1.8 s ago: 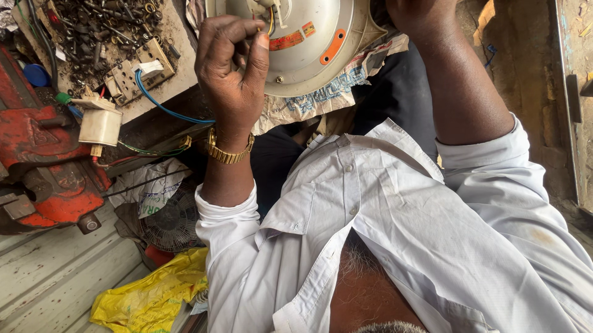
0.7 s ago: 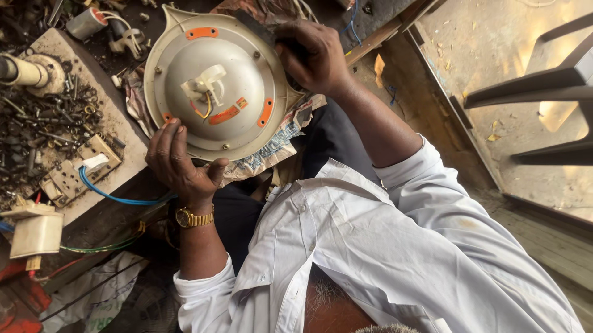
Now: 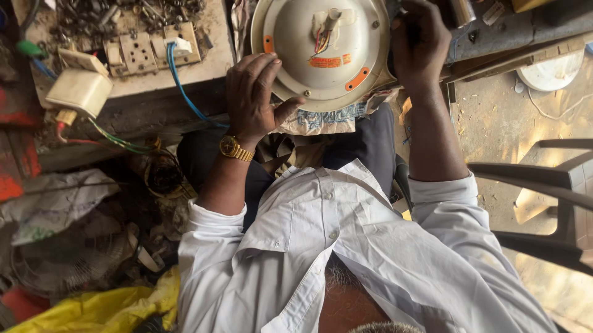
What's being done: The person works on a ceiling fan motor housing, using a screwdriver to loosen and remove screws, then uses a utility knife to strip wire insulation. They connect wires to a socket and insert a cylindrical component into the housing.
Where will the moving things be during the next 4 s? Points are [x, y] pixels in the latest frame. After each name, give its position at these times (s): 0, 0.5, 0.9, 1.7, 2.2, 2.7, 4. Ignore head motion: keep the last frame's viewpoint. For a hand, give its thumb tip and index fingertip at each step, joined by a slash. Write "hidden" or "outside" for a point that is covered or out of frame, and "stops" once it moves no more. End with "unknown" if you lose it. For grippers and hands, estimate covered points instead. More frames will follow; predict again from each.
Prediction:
left hand: [304, 100]/[277, 58] [294, 102]/[269, 65] [299, 104]/[275, 66] [318, 91]/[289, 53] [310, 97]/[286, 66] [293, 94]/[275, 71] [286, 89]/[265, 61]
right hand: [401, 17]/[404, 5] outside [480, 62]/[492, 52] [410, 89]/[413, 82] [398, 101]/[400, 95] [399, 106]/[402, 101] [375, 121]/[378, 116]

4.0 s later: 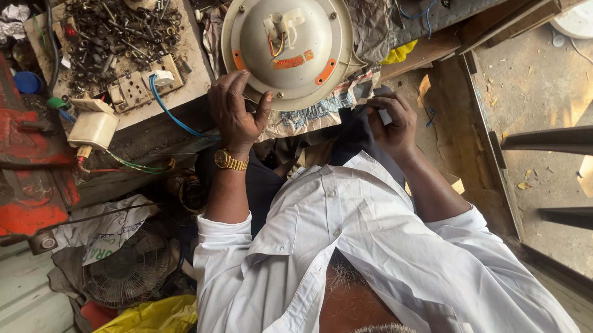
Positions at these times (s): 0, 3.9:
cream ceiling fan motor housing: [287, 44] [305, 44]
left hand: [270, 93]/[245, 71] [286, 47]/[281, 34]
right hand: [371, 107]/[372, 102] [395, 167]/[396, 162]

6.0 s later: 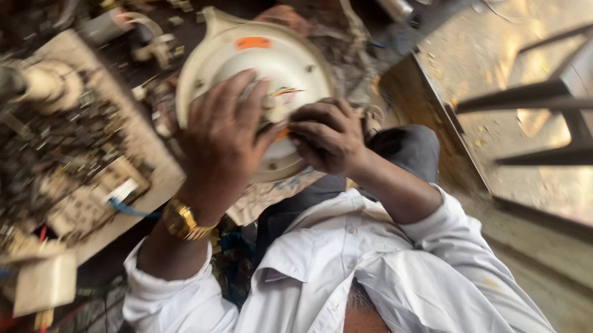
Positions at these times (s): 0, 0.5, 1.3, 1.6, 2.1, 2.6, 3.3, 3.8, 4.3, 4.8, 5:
cream ceiling fan motor housing: [258, 100] [254, 102] [255, 99] [249, 101] stops
silver cylindrical capacitor with wires: [397, 7] [408, 32] [345, 65] [293, 74] [286, 74] [281, 74] [277, 75] [274, 75] stops
left hand: [282, 129]/[264, 80] [282, 130]/[254, 69] [273, 132]/[250, 66] [268, 120]/[252, 58] [264, 118]/[250, 56] [270, 119]/[251, 56] [264, 116]/[248, 58] [269, 119]/[250, 59] [265, 118]/[248, 59] [277, 122]/[249, 59] [277, 122]/[248, 62]
right hand: [294, 135]/[293, 122] [386, 35]/[411, 9] [363, 84]/[371, 55] [324, 85]/[321, 59] [315, 83]/[316, 61] [313, 85]/[311, 54] [314, 81]/[308, 56] [307, 79]/[302, 56] [305, 78]/[300, 56] [302, 79]/[298, 57] [315, 78]/[308, 47]

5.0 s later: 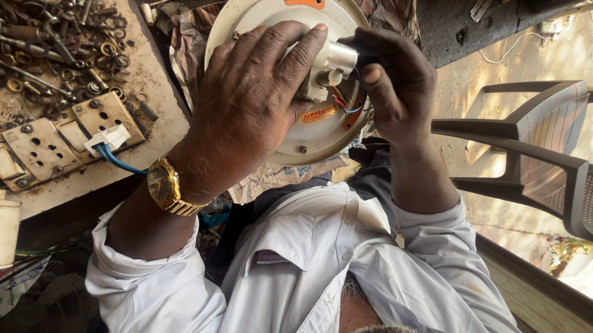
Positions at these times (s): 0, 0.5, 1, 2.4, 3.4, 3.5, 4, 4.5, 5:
cream ceiling fan motor housing: [289, 76] [297, 79] stops
silver cylindrical capacitor with wires: [335, 56] [327, 71] stops
small utility knife blade: hidden hidden hidden hidden hidden hidden hidden [374, 115] [363, 128]
left hand: [310, 107]/[315, 32] [300, 113]/[299, 40] [326, 107]/[350, 71] [338, 120]/[350, 115] [342, 121]/[350, 116] [345, 123]/[354, 118] [342, 129]/[354, 124] [344, 126]/[352, 126] [340, 127]/[348, 127]
right hand: [370, 73]/[368, 37] [355, 125]/[381, 108] [337, 111]/[347, 107] [347, 126]/[368, 129] [358, 128]/[372, 129] [358, 129]/[372, 131] [358, 145]/[372, 124] [389, 99]/[406, 92] [360, 121]/[363, 108]

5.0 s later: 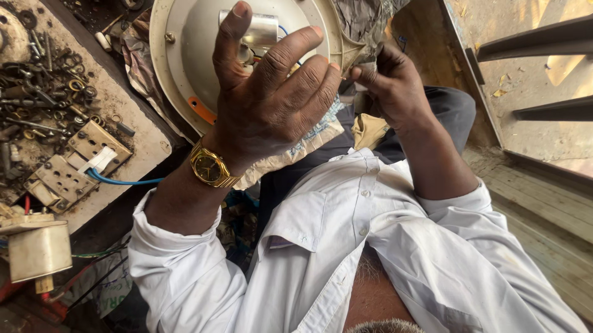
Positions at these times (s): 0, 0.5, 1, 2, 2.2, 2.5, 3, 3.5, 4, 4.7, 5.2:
small utility knife blade: [364, 76] [382, 77] [375, 75] hidden hidden hidden hidden hidden hidden hidden hidden
left hand: [313, 84]/[323, 81] [314, 87]/[323, 84] [311, 86]/[320, 80] [305, 85]/[322, 78] [304, 85]/[318, 81] [305, 87]/[320, 81] [305, 93]/[314, 89] [306, 84]/[318, 80] [307, 82]/[323, 73] [308, 80]/[320, 71] [291, 82]/[288, 40]
right hand: [358, 69]/[359, 53] [376, 73]/[379, 68] [376, 82]/[376, 78] [342, 83]/[386, 47] [338, 83]/[382, 47] [336, 83]/[375, 45] [345, 87]/[364, 49] [358, 75]/[381, 45] [334, 70]/[340, 58] [395, 23]/[394, 23] [349, 68]/[353, 59]

